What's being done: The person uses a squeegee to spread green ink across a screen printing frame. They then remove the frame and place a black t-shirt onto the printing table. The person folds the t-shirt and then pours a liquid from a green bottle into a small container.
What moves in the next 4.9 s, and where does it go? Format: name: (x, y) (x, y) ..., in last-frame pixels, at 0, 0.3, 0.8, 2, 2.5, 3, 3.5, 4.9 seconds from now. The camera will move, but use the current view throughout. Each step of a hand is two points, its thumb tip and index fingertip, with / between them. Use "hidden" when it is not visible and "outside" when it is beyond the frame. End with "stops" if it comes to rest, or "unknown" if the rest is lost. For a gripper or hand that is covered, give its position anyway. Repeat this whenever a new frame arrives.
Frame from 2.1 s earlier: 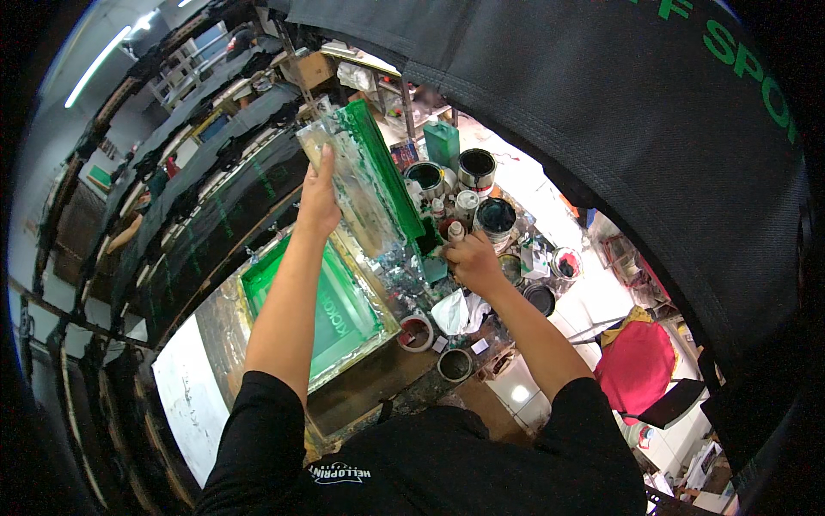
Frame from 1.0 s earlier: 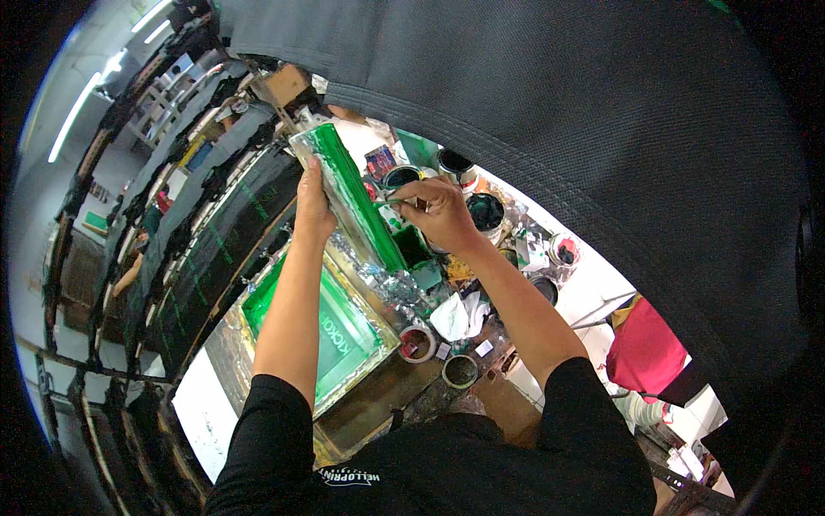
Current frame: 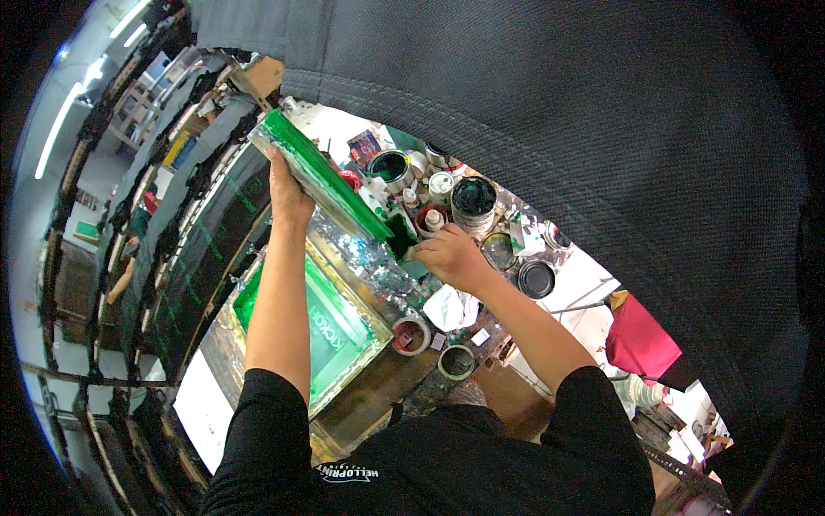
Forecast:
wooden squeegee with green ink: (324, 178) (313, 186) (298, 226) (290, 254) (295, 243) (308, 231) (300, 227) (288, 305)
small green-stained scraper card: (410, 254) (417, 223) (355, 206) (382, 209) (411, 247) (396, 221) (411, 222) (385, 308)
left hand: (269, 150)/(296, 140) (259, 163)/(289, 149) (240, 211)/(264, 196) (237, 244)/(258, 227) (244, 232)/(265, 214) (255, 213)/(277, 198) (246, 215)/(268, 198) (269, 316)/(278, 323)
right hand: (422, 263)/(412, 261) (427, 233)/(422, 224) (378, 208)/(373, 205) (391, 210)/(391, 201) (429, 252)/(420, 244) (414, 228)/(408, 215) (422, 227)/(422, 215) (389, 317)/(391, 308)

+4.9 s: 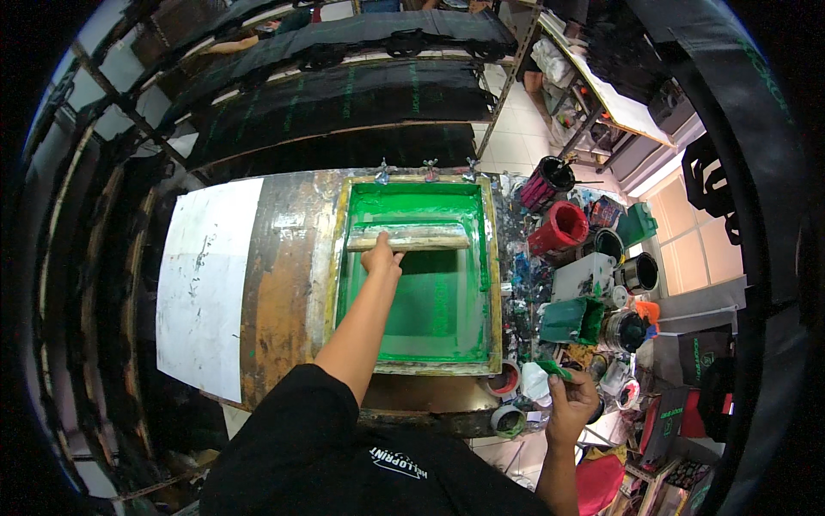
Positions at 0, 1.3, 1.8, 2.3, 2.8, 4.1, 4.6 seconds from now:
wooden squeegee with green ink: (409, 237) (407, 211) (406, 211) (417, 193) (562, 238) (625, 278) (624, 282)
small green-stained scraper card: (554, 370) (544, 376) (551, 386) (559, 397) (618, 430) (696, 256) (677, 262)
left hand: (384, 230)/(378, 239) (383, 207)/(381, 206) (380, 210)/(384, 208) (378, 200)/(387, 195) (529, 205)/(531, 195) (648, 244)/(640, 228) (649, 249)/(641, 231)
right hand: (551, 380)/(559, 375) (541, 386)/(552, 381) (547, 396)/(557, 394) (556, 407)/(566, 403) (614, 438)/(619, 436) (693, 272)/(700, 263) (671, 283)/(679, 268)

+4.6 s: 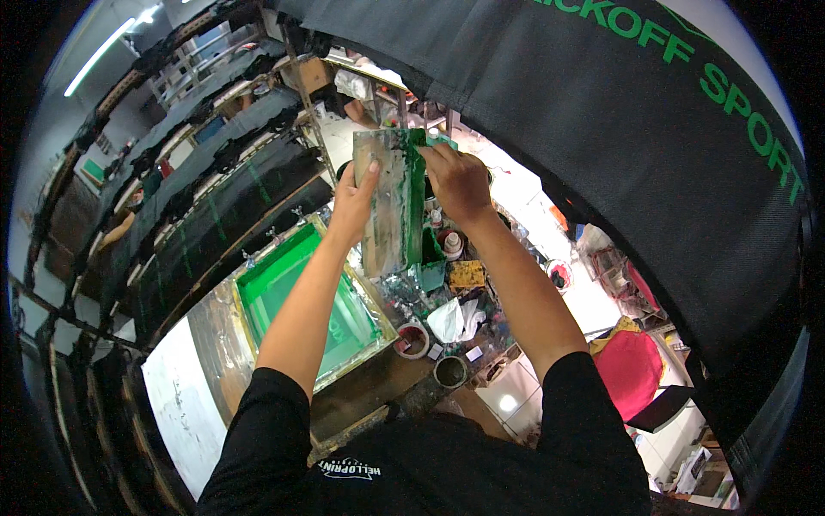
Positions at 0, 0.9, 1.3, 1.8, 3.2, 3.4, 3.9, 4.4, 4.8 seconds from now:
wooden squeegee with green ink: (391, 200) (386, 194) (383, 193) (384, 193) (393, 189) (391, 188) (364, 188) (365, 190) (376, 193)
small green-stained scraper card: (416, 150) (430, 244) (434, 243) (433, 261) (425, 198) (429, 220) (433, 255) (444, 251) (415, 151)
left hand: (376, 165)/(377, 159) (372, 157)/(374, 153) (369, 156)/(370, 155) (366, 156)/(369, 156) (376, 151)/(377, 151) (370, 150)/(371, 148) (334, 155)/(341, 154) (331, 159)/(340, 157) (346, 152)/(362, 151)
right hand: (431, 165)/(422, 151) (444, 253)/(440, 249) (449, 257)/(444, 250) (447, 272)/(442, 267) (431, 218)/(428, 209) (437, 241)/(434, 233) (444, 266)/(439, 258) (452, 263)/(449, 253) (425, 159)/(427, 153)

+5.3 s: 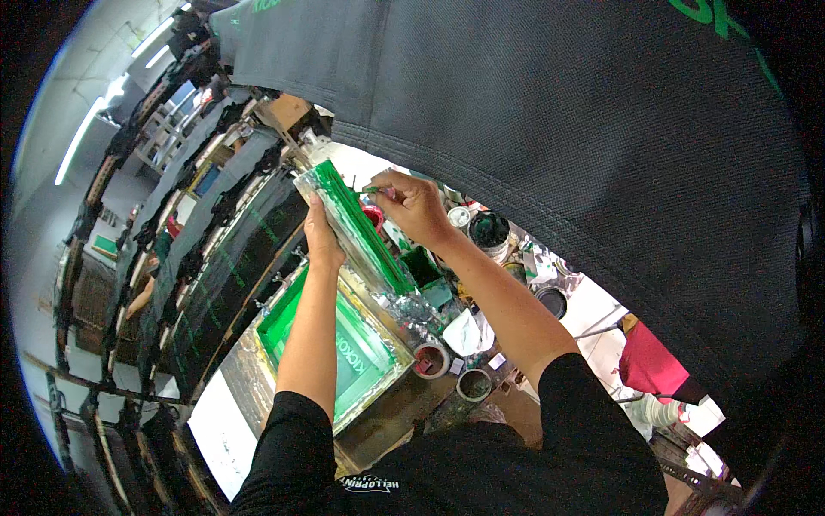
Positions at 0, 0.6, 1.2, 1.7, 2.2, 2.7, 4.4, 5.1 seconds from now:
wooden squeegee with green ink: (353, 230) (345, 221) (307, 290) (265, 356) (271, 399) (277, 419) (289, 443) (287, 439)
small green-stained scraper card: (370, 191) (423, 256) (432, 281) (452, 285) (397, 331) (312, 295) (403, 350) (396, 294)
left hand: (314, 194)/(336, 186) (296, 199)/(313, 192) (250, 298)/(267, 278) (238, 386)/(245, 362) (250, 429)/(254, 407) (248, 440)/(258, 425) (257, 464)/(264, 447) (255, 458)/(264, 441)
right hand: (376, 196)/(375, 188) (429, 261)/(424, 252) (452, 290)/(439, 281) (460, 294)/(449, 283) (405, 335)/(402, 325) (317, 287)/(317, 289) (408, 344)/(405, 347) (398, 288)/(399, 286)

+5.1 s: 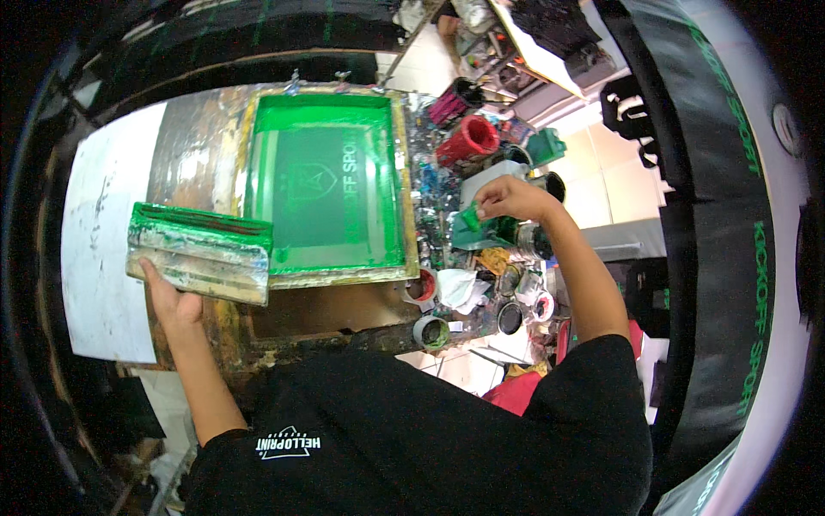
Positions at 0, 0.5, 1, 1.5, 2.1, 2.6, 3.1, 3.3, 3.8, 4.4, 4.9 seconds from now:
wooden squeegee with green ink: (201, 253) (224, 239) (214, 256) (202, 255) (182, 251) (193, 246) (198, 242) (199, 254) (198, 262) (198, 248) (213, 252)
small green-stained scraper card: (470, 218) (504, 231) (507, 245) (403, 137) (270, 120) (336, 121) (387, 124) (390, 136) (400, 134) (501, 173) (517, 238)
left hand: (145, 256)/(168, 236) (157, 230)/(184, 211) (144, 254)/(171, 229) (139, 257)/(165, 233) (130, 261)/(148, 238) (139, 255)/(157, 236) (144, 248)/(163, 228) (145, 260)/(162, 242) (144, 275)/(160, 253) (139, 244)/(164, 222) (139, 243)/(173, 216)
right hand: (482, 218)/(478, 215) (511, 244)/(511, 235) (522, 262)/(520, 251) (413, 145)/(411, 139) (283, 123)/(282, 123) (347, 124)/(345, 124) (399, 126)/(402, 128) (396, 129)/(402, 127) (402, 128)/(399, 130) (511, 176)/(505, 174) (521, 245)/(524, 236)

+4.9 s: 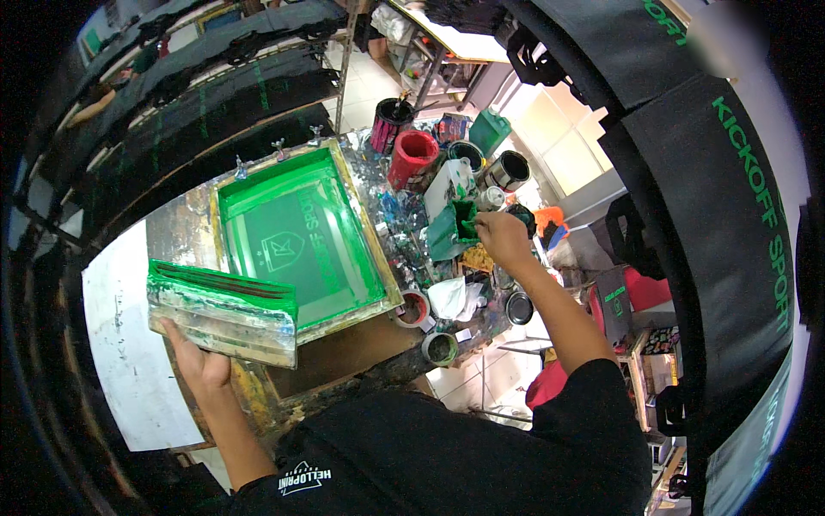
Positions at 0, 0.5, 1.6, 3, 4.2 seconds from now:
small green-stained scraper card: (473, 224) (470, 238) (329, 170) (374, 224) (456, 224)
left hand: (163, 316)/(185, 293) (167, 315)/(189, 292) (168, 334)/(178, 311) (166, 336)/(182, 317) (162, 318)/(183, 294)
right hand: (479, 229)/(479, 221) (485, 255)/(477, 245) (332, 165)/(335, 168) (381, 218)/(379, 216) (468, 230)/(464, 222)

